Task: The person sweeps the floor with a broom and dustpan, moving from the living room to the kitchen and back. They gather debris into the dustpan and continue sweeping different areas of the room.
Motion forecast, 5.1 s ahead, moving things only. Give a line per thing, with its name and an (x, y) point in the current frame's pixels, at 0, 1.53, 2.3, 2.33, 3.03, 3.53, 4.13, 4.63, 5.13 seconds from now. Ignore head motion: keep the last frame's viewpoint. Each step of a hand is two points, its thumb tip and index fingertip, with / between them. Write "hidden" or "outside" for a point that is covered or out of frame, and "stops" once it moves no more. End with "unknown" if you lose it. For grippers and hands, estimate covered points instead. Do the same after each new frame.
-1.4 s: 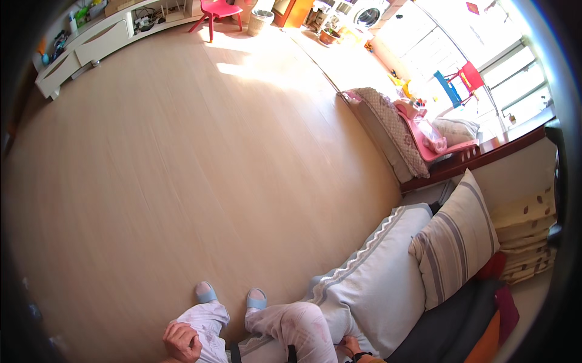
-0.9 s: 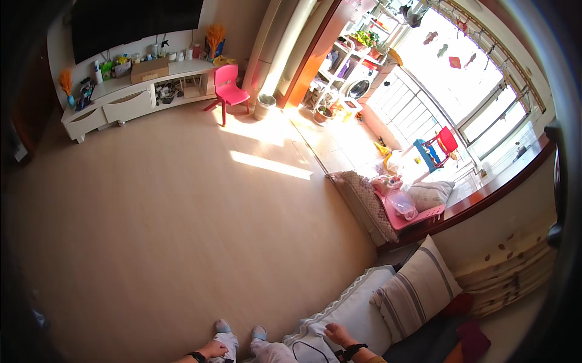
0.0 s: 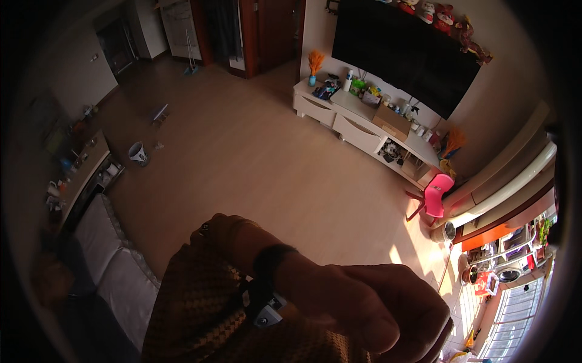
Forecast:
left hand: (377, 344)/outside (210, 111)/(209, 113) (211, 95)/(211, 96) (212, 95)/(212, 96) (198, 88)/(198, 89) (188, 83)/(187, 85) (172, 82)/(172, 84) (157, 76)/(157, 78) (152, 68)/(151, 69)
right hand: (371, 319)/(372, 321) (321, 107)/(323, 109) (294, 82)/(297, 86) (292, 80)/(296, 83) (262, 56)/(265, 57) (234, 51)/(236, 52) (204, 47)/(206, 48) (188, 41)/(194, 41) (189, 41)/(192, 41)

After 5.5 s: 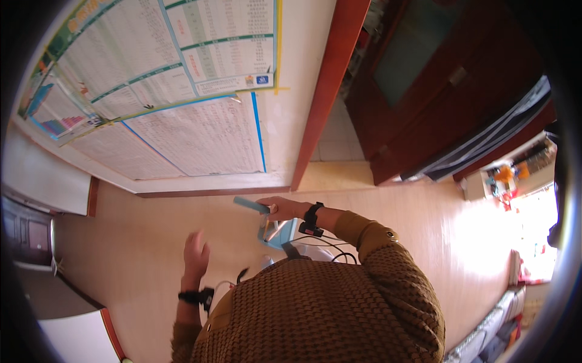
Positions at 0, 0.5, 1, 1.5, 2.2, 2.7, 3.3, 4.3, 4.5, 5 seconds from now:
long-handled broom: (266, 227) (282, 231) (283, 236) (303, 246) (384, 257) (386, 309) (376, 235) (360, 162) (373, 164) (361, 127)
blue long-handled dustpan: (277, 232) (281, 238) (285, 236) (283, 236) (306, 222) (317, 217) (306, 210) (312, 203) (311, 198) (309, 195)
left hand: (210, 248)/(205, 237) (277, 263)/(276, 261) (265, 272)/(263, 269) (264, 262)/(260, 259) (299, 233)/(297, 232) (310, 212)/(307, 208) (315, 198)/(314, 191) (335, 183)/(332, 181) (328, 179)/(326, 174) (304, 145)/(300, 144)
right hand: (270, 216)/(256, 206) (287, 248)/(285, 247) (299, 260)/(296, 262) (335, 258)/(337, 262) (390, 293)/(391, 296) (394, 315)/(393, 318) (392, 246)/(395, 248) (390, 161)/(392, 165) (388, 152)/(393, 152) (395, 112)/(401, 117)

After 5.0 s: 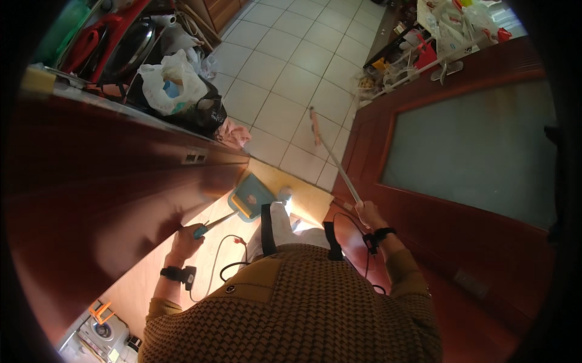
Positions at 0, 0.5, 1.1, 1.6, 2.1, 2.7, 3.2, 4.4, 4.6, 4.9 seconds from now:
long-handled broom: (336, 161) (314, 132) (301, 79) (269, 43) (296, 2) outside outside (321, 66) (320, 53) (336, 15)
blue long-handled dustpan: (251, 198) (245, 194) (252, 154) (265, 70) (233, 33) outside outside outside outside outside
left hand: (203, 237)/(202, 232) (201, 246)/(200, 236) (231, 228)/(223, 219) (250, 152)/(234, 144) (228, 94)/(213, 90) (224, 13)/(216, 15) outside outside stops
right hand: (357, 203)/(359, 213) (353, 148)/(357, 151) (342, 79)/(346, 82) (317, 44)/(322, 45) (323, 5)/(327, 7) outside outside (307, 79)/(303, 78) (311, 64)/(312, 61) (334, 27)/(333, 27)

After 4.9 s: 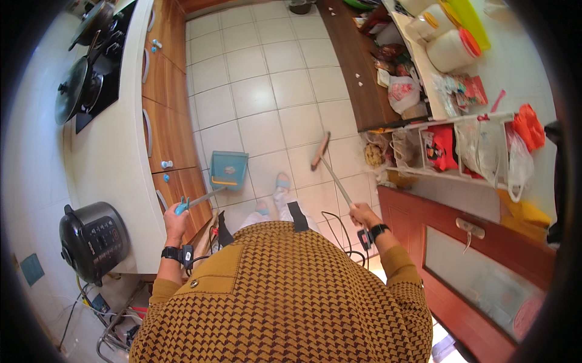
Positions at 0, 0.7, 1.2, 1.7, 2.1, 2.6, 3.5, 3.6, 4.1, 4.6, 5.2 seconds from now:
long-handled broom: (334, 177) (295, 92) (320, 70) (284, 30) (318, 10) (248, 10) outside outside (210, 9) (197, 34) (207, 78)
blue long-handled dustpan: (228, 171) (230, 149) (222, 117) (225, 75) (233, 62) (224, 52) (219, 42) (218, 41) (215, 45) (218, 61) (226, 77)
left hand: (187, 212)/(183, 205) (193, 209)/(188, 203) (188, 176)/(184, 173) (190, 124)/(186, 124) (212, 105)/(204, 106) (216, 92)/(210, 94) (243, 53)/(236, 59) (245, 51)/(237, 57) (252, 55)/(246, 62) (274, 67)/(268, 78) (289, 81)/(282, 91)
right hand: (349, 211)/(350, 215) (331, 130)/(330, 126) (335, 94)/(337, 95) (324, 45)/(322, 44) (335, 24)/(336, 25) (285, 3)/(286, 6) outside outside outside (224, 3)/(215, 10) (225, 32)/(226, 34)

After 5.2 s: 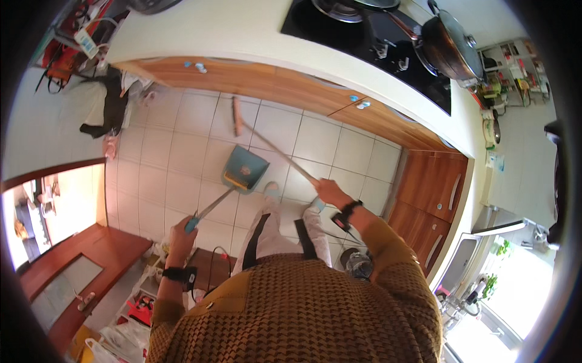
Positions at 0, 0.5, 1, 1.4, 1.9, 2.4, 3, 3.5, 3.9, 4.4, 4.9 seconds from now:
long-handled broom: (271, 145) (328, 167) (374, 192) (399, 192) (347, 196) (403, 190) (308, 196) (280, 202) (222, 176) (206, 131) (130, 150)
blue long-handled dustpan: (244, 170) (249, 173) (282, 170) (319, 172) (333, 168) (312, 179) (251, 206) (208, 234) (168, 248) (134, 242) (107, 246)
left hand: (195, 230)/(192, 219) (192, 225)/(190, 212) (227, 205)/(227, 192) (261, 190)/(264, 177) (286, 178)/(290, 168) (260, 225)/(259, 215) (217, 239)/(220, 232) (205, 250)/(205, 244) (176, 280)/(173, 274) (157, 287)/(152, 284) (134, 286)/(134, 287)
right hand: (318, 188)/(318, 187) (346, 210)/(347, 219) (387, 247)/(388, 248) (393, 225)/(391, 225) (376, 252)/(373, 243) (402, 222)/(401, 221) (362, 232)/(359, 227) (322, 215)/(330, 219) (298, 190)/(296, 188) (234, 132)/(235, 133) (141, 139)/(144, 137)

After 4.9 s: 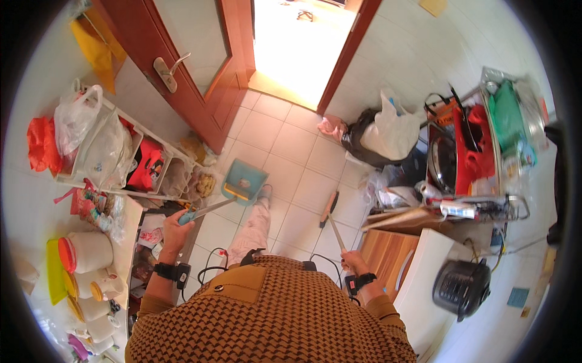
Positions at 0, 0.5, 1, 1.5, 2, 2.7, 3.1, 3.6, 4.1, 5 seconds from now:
long-handled broom: (335, 229) (312, 133) (306, 73) (307, 51) (329, 31) (331, 28) (337, 19) (271, 10) (277, 16) hidden
blue long-handled dustpan: (244, 182) (257, 98) (271, 50) (278, 25) (284, 15) (289, 12) (289, 6) (280, 4) (281, 3) outside
left hand: (192, 222)/(188, 211) (207, 133)/(204, 127) (230, 66)/(226, 64) (247, 33)/(243, 33) (261, 19)/(257, 19) (272, 9)/(268, 10) (275, 7)/(272, 7) (274, 8)/(269, 9) (275, 2)/(269, 5) outside
right hand: (341, 252)/(342, 257) (327, 153)/(331, 155) (321, 90)/(323, 93) (327, 61)/(330, 66) (343, 40)/(344, 43) (351, 33)/(353, 36) (352, 24)/(355, 27) (294, 10)/(294, 12) (299, 15)/(302, 17) (373, 31)/(377, 35)

